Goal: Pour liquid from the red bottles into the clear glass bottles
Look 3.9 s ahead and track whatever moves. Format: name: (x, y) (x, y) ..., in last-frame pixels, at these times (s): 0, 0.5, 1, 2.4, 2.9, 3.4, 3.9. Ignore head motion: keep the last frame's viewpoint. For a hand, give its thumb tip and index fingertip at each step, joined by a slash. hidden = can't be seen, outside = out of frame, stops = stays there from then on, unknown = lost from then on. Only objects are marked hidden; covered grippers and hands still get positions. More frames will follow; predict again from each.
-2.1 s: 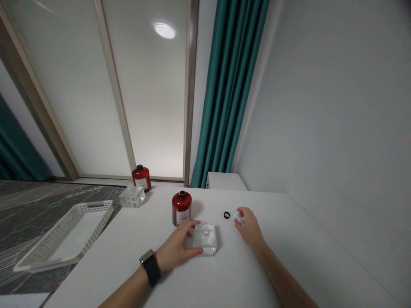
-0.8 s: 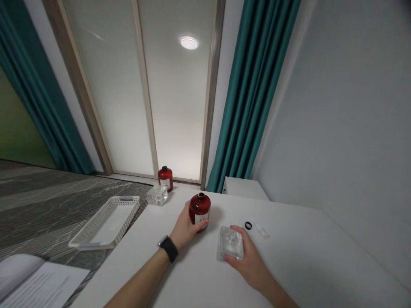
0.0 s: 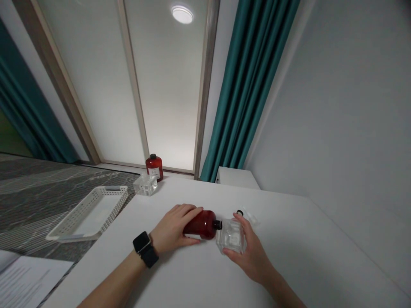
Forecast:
square clear glass bottle: (232, 236) (233, 235) (236, 235) (238, 230) stops
right hand: (227, 249)/(232, 216) (228, 247)/(234, 210) (229, 246)/(236, 210) (233, 243)/(230, 201) stops

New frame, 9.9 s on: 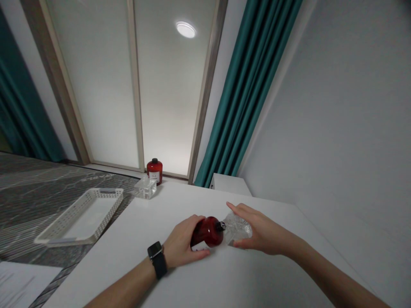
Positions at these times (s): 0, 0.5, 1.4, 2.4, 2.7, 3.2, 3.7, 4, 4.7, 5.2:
left hand: (207, 252)/(207, 220) (206, 252)/(206, 220) (206, 252)/(206, 220) (206, 251)/(207, 220) (208, 251)/(207, 220) (207, 252)/(207, 221) (208, 253)/(207, 221) (209, 255)/(208, 222) (211, 260)/(209, 225) (210, 261)/(209, 225)

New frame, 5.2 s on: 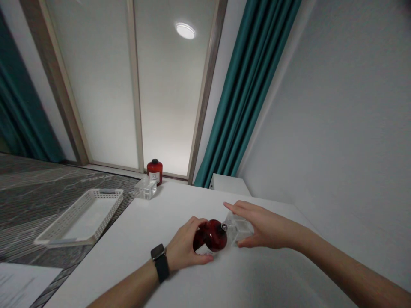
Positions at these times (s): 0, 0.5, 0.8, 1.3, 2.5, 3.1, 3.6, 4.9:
red bottle with white label: (211, 236) (211, 236) (211, 236) (211, 238) (211, 240) (210, 241) (210, 243) (210, 245)
square clear glass bottle: (239, 228) (240, 229) (240, 229) (240, 229) (240, 227) (239, 224) (238, 222) (237, 219)
right hand: (239, 248)/(223, 204) (240, 248)/(223, 205) (241, 249)/(223, 204) (242, 250)/(224, 205) (243, 247)/(222, 206) (242, 240)/(222, 205) (242, 238)/(223, 207) (243, 228)/(223, 204)

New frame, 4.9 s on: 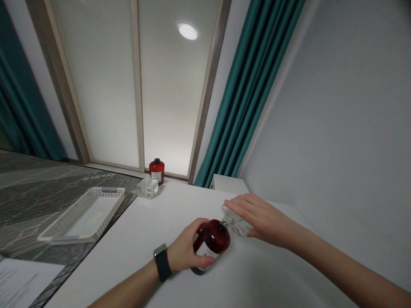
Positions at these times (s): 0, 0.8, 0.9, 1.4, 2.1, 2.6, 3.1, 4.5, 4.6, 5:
square clear glass bottle: (238, 219) (238, 218) (238, 218) (238, 217) (237, 216) (237, 214) (236, 213) stops
right hand: (244, 228)/(224, 205) (240, 230)/(225, 209) (241, 230)/(225, 209) (240, 229)/(225, 210) (243, 220)/(227, 210) (240, 216)/(226, 210) stops

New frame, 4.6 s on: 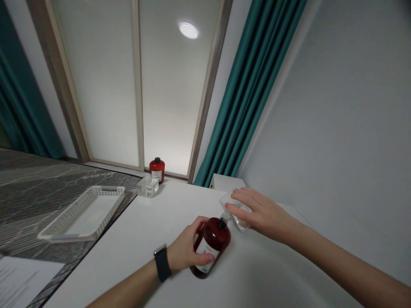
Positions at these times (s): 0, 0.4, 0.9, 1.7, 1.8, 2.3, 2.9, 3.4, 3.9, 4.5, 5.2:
red bottle with white label: (211, 246) (211, 246) (210, 246) (211, 246) (211, 246) (211, 246) (211, 245) (211, 238) (214, 237) (215, 240) (215, 240)
square clear glass bottle: (236, 210) (236, 210) (236, 209) (235, 207) (235, 207) (235, 208) (236, 209) (235, 211) (235, 208) (228, 200) (212, 199)
left hand: (216, 260)/(216, 225) (216, 260)/(215, 225) (216, 259)/(215, 225) (215, 260)/(216, 225) (215, 260)/(216, 225) (216, 260)/(216, 225) (215, 259)/(215, 225) (214, 256)/(212, 220) (215, 257)/(212, 222) (207, 224)/(203, 201) (212, 211)/(203, 186)
right hand: (239, 212)/(227, 208) (239, 213)/(226, 205) (240, 211)/(226, 206) (240, 210)/(227, 208) (240, 210)/(228, 208) (241, 210)/(226, 210) (240, 212)/(228, 207) (236, 217)/(228, 200) (233, 210)/(238, 193) (228, 201)/(233, 189) (238, 221)/(240, 194)

